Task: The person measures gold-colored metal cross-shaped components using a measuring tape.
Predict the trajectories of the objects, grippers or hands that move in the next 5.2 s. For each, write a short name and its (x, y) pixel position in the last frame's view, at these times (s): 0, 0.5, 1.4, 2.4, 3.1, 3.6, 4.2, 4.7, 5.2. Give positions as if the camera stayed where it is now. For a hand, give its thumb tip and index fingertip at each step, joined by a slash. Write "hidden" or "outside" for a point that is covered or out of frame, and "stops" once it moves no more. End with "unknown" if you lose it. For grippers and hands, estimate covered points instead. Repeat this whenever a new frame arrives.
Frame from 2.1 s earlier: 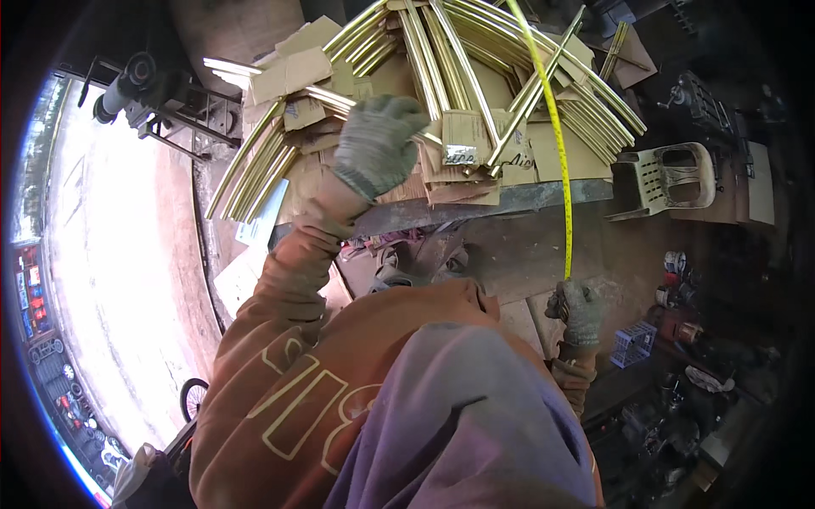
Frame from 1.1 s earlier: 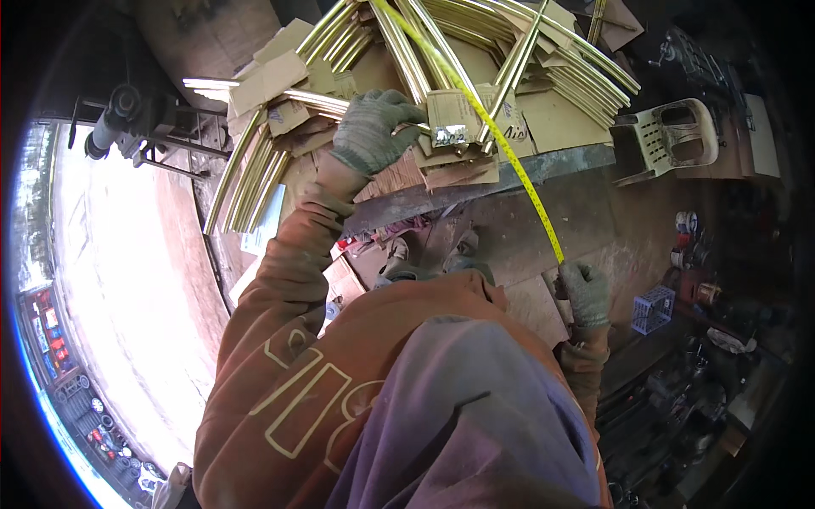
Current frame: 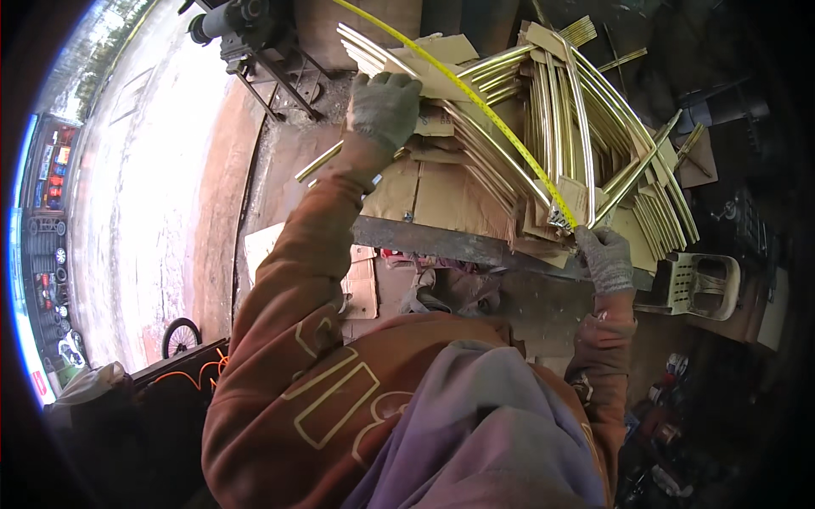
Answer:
yellow measuring tape: (484, 108) (474, 117) (477, 125) (489, 161) (493, 159) (474, 131) (481, 141) (478, 135) (501, 167)
cardboard piece with round stamp: (427, 76) (372, 131) (399, 137) (367, 138) (439, 128) (512, 128) (582, 134) (541, 129) (493, 126)
left hand: (413, 98)/(414, 85) (341, 147)/(339, 139) (368, 150)/(365, 144) (349, 143)/(336, 140) (417, 128)/(420, 112) (567, 205)/(563, 140) (566, 232)/(568, 166) (567, 203)/(564, 162) (501, 158)/(484, 126)
right hand: (579, 228)/(580, 243) (581, 236)/(584, 252) (583, 246)/(587, 261) (565, 254)/(571, 263) (567, 250)/(574, 258) (566, 250)/(573, 261) (565, 249)/(574, 259) (566, 250)/(573, 261) (571, 246)/(580, 253)

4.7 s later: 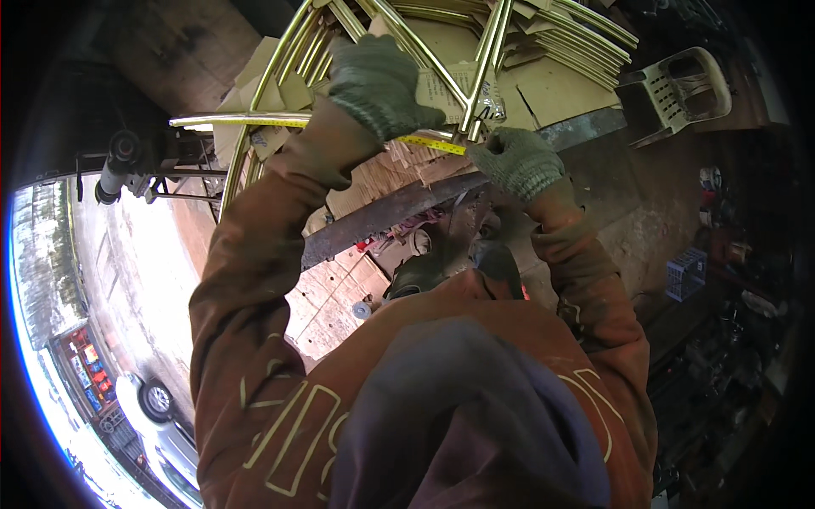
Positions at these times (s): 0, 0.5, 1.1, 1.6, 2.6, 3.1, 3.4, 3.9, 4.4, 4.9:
yellow measuring tape: (299, 122) (344, 128) (339, 125) (341, 127) (329, 122) (283, 161) (229, 219) (192, 237) (202, 234) (246, 195)
cardboard piece with round stamp: (336, 70) (289, 111) (264, 166) (287, 208) (300, 271) (315, 333) (340, 340) (339, 319) (270, 378) (279, 387)
left hand: (430, 108)/(397, 72) (316, 131)/(285, 118) (290, 188)/(265, 179) (305, 225)/(286, 217) (299, 278)/(293, 272) (318, 346)/(312, 333) (309, 327)/(325, 319) (299, 289)/(308, 278) (239, 338)/(264, 341) (260, 347)/(272, 353)
right hand: (470, 152)/(495, 155) (473, 144)/(496, 142) (473, 149)/(495, 147) (473, 149)/(494, 150) (474, 148)/(496, 148) (433, 210)/(435, 214) (365, 271)/(369, 274) (339, 305)/(347, 295) (293, 74)/(308, 72) outside

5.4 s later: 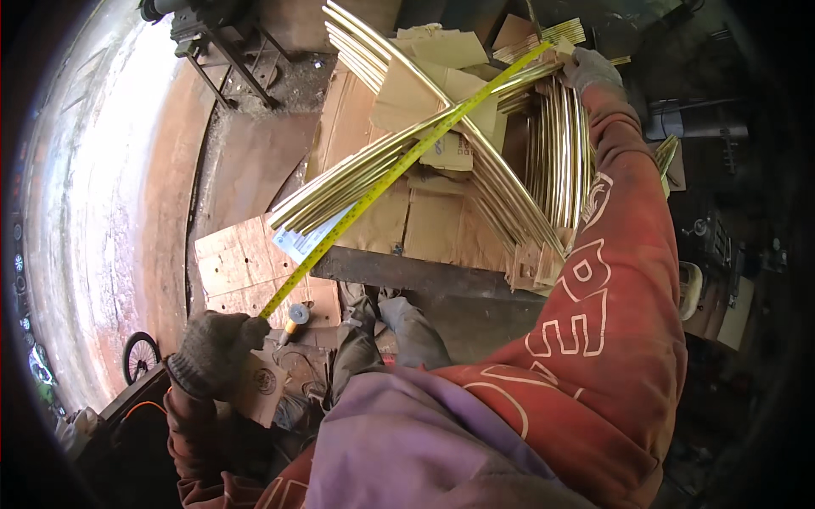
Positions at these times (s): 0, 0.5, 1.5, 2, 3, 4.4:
yellow measuring tape: (392, 176) (401, 157) (402, 139) (402, 129) (391, 136) (409, 127)
cardboard piece with round stamp: (259, 389) (236, 355) (244, 304) (240, 277) (234, 276) (245, 267)
small folded cardboard spacer: (565, 51) (583, 46) stops
left hand: (256, 324)/(257, 341) (250, 285)/(246, 308) (274, 233)/(260, 264) (286, 210)/(270, 238) (271, 210)/(261, 236) (284, 208)/(273, 229)
right hand: (563, 60)/(574, 57) (580, 57)/(590, 56) stops

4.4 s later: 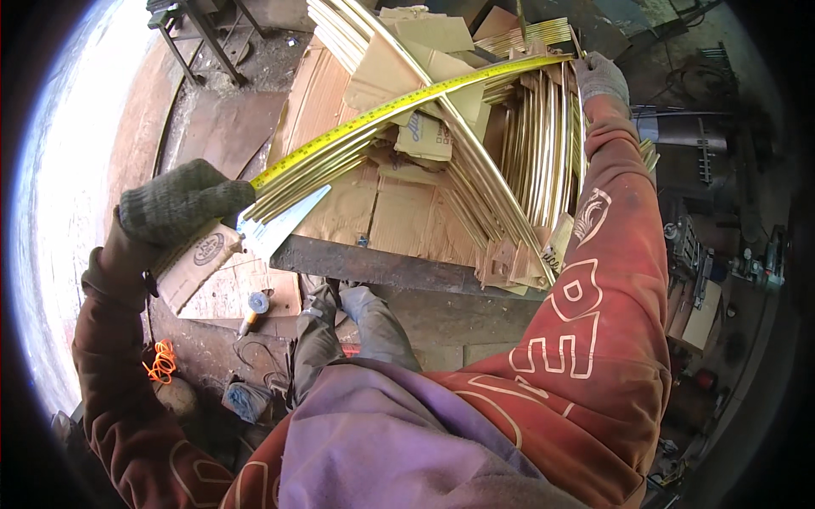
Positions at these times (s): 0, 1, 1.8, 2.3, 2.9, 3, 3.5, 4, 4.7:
yellow measuring tape: (388, 109) (387, 112) (349, 135) (307, 166) (312, 167) (313, 166) (312, 162) stops
cardboard piece with round stamp: (197, 263) (203, 263) (200, 265) (178, 304) (187, 298) (188, 299) (192, 294) stops
left hand: (241, 196)/(229, 219) (240, 213)/(244, 209) (237, 205)/(230, 223) (206, 253)/(203, 270) (211, 250)/(212, 266) (211, 249)/(210, 265) (208, 243)/(207, 252) stops
right hand: (574, 59)/(585, 62) (578, 57)/(587, 62) (503, 71)/(501, 57) (468, 83)/(454, 68) stops

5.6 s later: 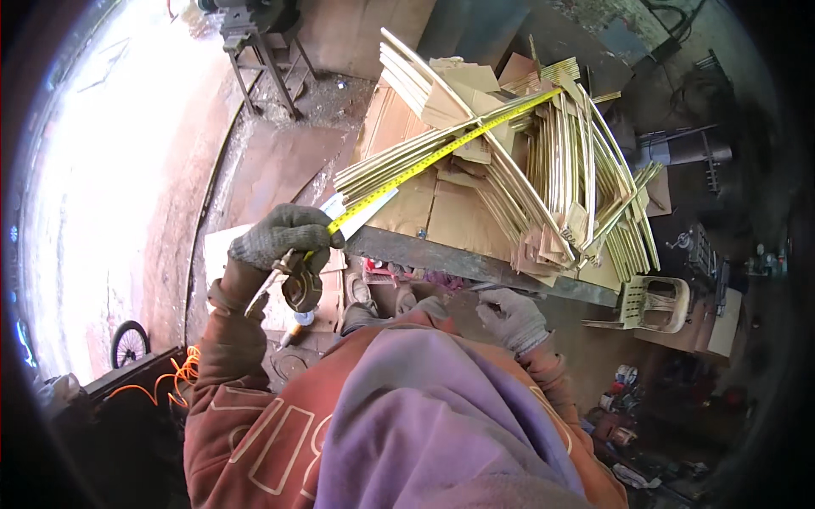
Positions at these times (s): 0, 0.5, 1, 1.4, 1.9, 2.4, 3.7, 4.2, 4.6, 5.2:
yellow measuring tape: (427, 162) (475, 201) (439, 219) (380, 215) (336, 206) (340, 203) (310, 219) (322, 209) (326, 209) (329, 202)
cardboard piece with round stamp: (265, 290) (395, 360) (350, 413) (254, 413) (190, 377) (208, 373) (181, 353) (175, 351) stops
left hand: (327, 233)/(334, 244) (434, 304)/(433, 304) (342, 390)/(341, 387) (242, 386)/(246, 388) (178, 345)/(180, 347) (199, 343)/(207, 352) (177, 323)/(179, 330) (171, 319)/(174, 325) (166, 323)/(163, 327) (168, 322)/(171, 328)
right hand: (482, 308)/(485, 295) (486, 155)/(468, 159) (469, 149)/(460, 149) (432, 170)/(423, 174) (405, 161)/(397, 173) (407, 154)/(403, 169) (417, 155)/(411, 167) (415, 155)/(408, 169) (411, 157)/(407, 169) (405, 154)/(402, 169)

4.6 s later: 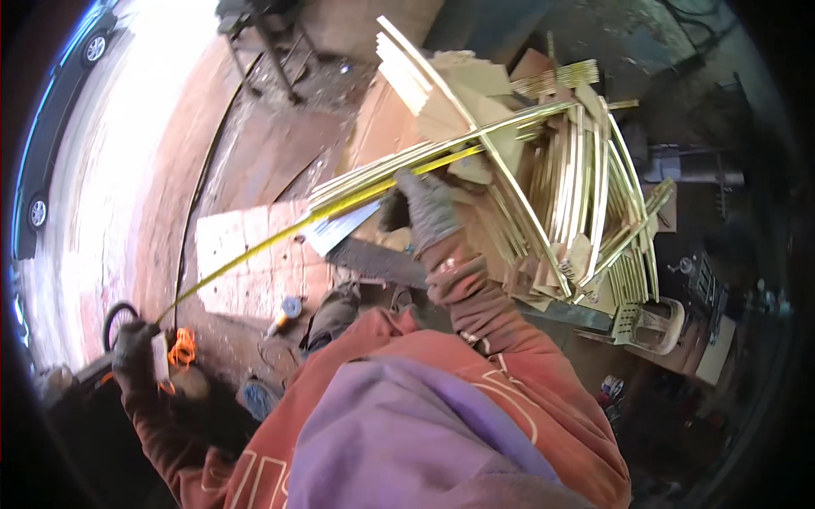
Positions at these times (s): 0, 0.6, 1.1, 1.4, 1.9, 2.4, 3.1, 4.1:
yellow measuring tape: (306, 223) (309, 216) (309, 217) (308, 216) (309, 218) (290, 229) stops

